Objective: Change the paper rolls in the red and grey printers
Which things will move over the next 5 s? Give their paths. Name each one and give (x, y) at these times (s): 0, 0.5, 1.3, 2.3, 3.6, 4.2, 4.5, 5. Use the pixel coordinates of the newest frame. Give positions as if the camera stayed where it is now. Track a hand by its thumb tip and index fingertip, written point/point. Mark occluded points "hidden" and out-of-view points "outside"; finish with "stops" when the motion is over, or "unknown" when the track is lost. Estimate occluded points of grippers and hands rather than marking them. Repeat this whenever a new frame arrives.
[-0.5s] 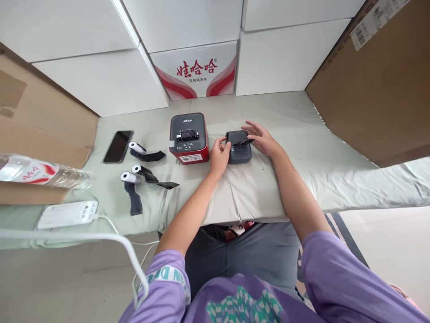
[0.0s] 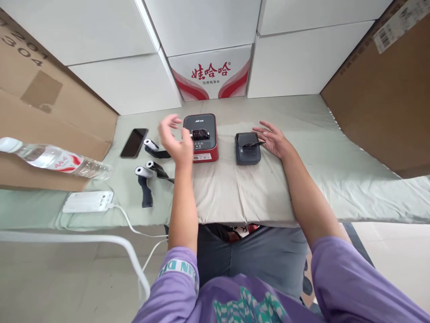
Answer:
thin black paper roll: hidden hidden (200, 124) (180, 117) (165, 142) stops
black printed paper roll: (156, 168) (156, 168) (156, 168) (156, 168) (155, 162) (161, 150) (152, 145) (195, 133)
left hand: (186, 128)/(178, 118) (182, 143)/(179, 127) (186, 128)/(192, 123) (178, 124)/(180, 111) (154, 166)/(158, 161) (156, 133)/(160, 145) (150, 121)/(163, 137) (200, 135)/(202, 126)

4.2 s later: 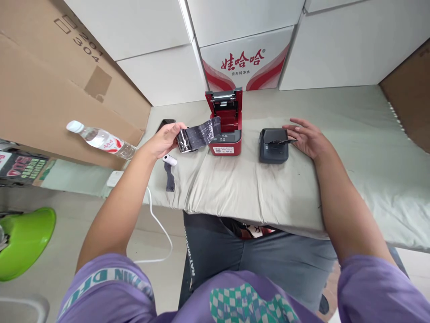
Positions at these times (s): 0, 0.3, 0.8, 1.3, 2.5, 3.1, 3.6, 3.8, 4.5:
black printed paper roll: (187, 140) (182, 134) (221, 126) (224, 130) hidden hidden hidden hidden hidden
left hand: (185, 123)/(187, 135) (181, 111)/(191, 128) (226, 129)/(228, 119) (226, 128)/(226, 129) (237, 103)/(226, 123) (263, 125)/(246, 128) (266, 151)/(264, 135) (261, 154)/(267, 142) (257, 154)/(261, 144)

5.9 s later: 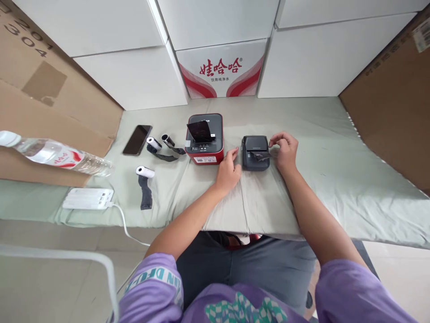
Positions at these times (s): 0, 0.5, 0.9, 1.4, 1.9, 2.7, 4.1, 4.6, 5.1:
white paper roll with dark tail: (144, 172) (144, 172) (144, 172) (144, 172) (144, 172) (144, 172) (164, 165) (269, 143) (257, 153)
dark printed paper roll: hidden hidden hidden (256, 153) (258, 155) (146, 166) (157, 174) stops
left hand: (236, 166)/(239, 150) (239, 167)/(242, 150) (231, 163)/(237, 153) (233, 164)/(241, 158) stops
right hand: (275, 138)/(271, 141) (266, 147)/(262, 136) (260, 153)/(255, 139) (263, 140)/(266, 137) (252, 159)/(256, 153) (151, 166)/(142, 160) (158, 163)/(160, 147) (266, 149)/(270, 135) (257, 156)/(250, 152)

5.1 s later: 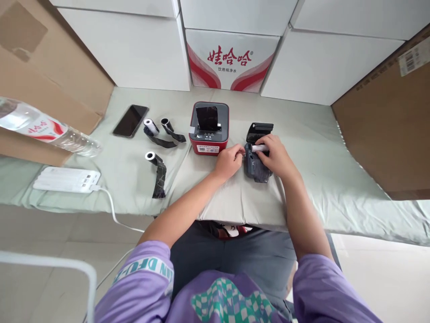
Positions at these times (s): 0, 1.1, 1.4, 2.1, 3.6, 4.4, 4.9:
left hand: (238, 154)/(245, 154) (240, 155)/(247, 149) (248, 155)/(251, 144) (250, 155)/(247, 143) (241, 152)/(247, 139) (191, 127)/(188, 122) (189, 129)/(195, 127)
right hand: (259, 151)/(253, 146) (264, 155)/(258, 139) (264, 157)/(256, 139) (262, 158)/(255, 137) (243, 171)/(267, 156) (219, 157)/(234, 134) (208, 149)/(226, 128)

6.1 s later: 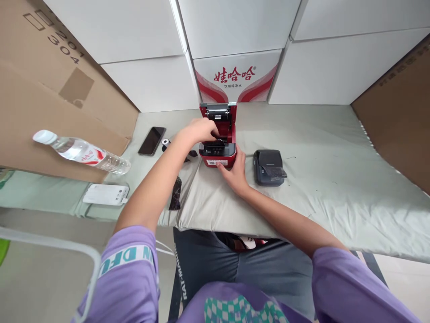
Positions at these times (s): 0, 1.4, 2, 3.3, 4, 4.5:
black printed paper roll: (216, 141) hidden (143, 166) stops
dark printed paper roll: (177, 186) (175, 172) (219, 136) (224, 136) stops
left hand: (213, 139)/(218, 139) (175, 175)/(177, 170) (221, 138)/(224, 129) (221, 117)/(219, 129) (217, 131)/(217, 136) (220, 131)/(220, 137)

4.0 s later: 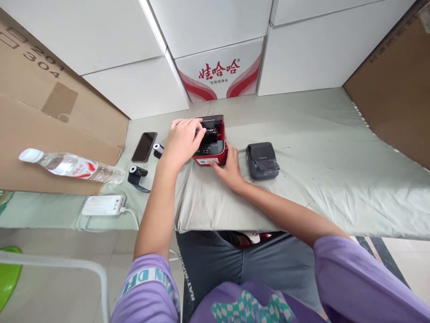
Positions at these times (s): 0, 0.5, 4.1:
left hand: (204, 130)/(204, 134) (206, 130)/(208, 136) (256, 182)/(252, 145)
right hand: (211, 161)/(224, 140) (211, 162)/(224, 141) (236, 196)/(239, 201)

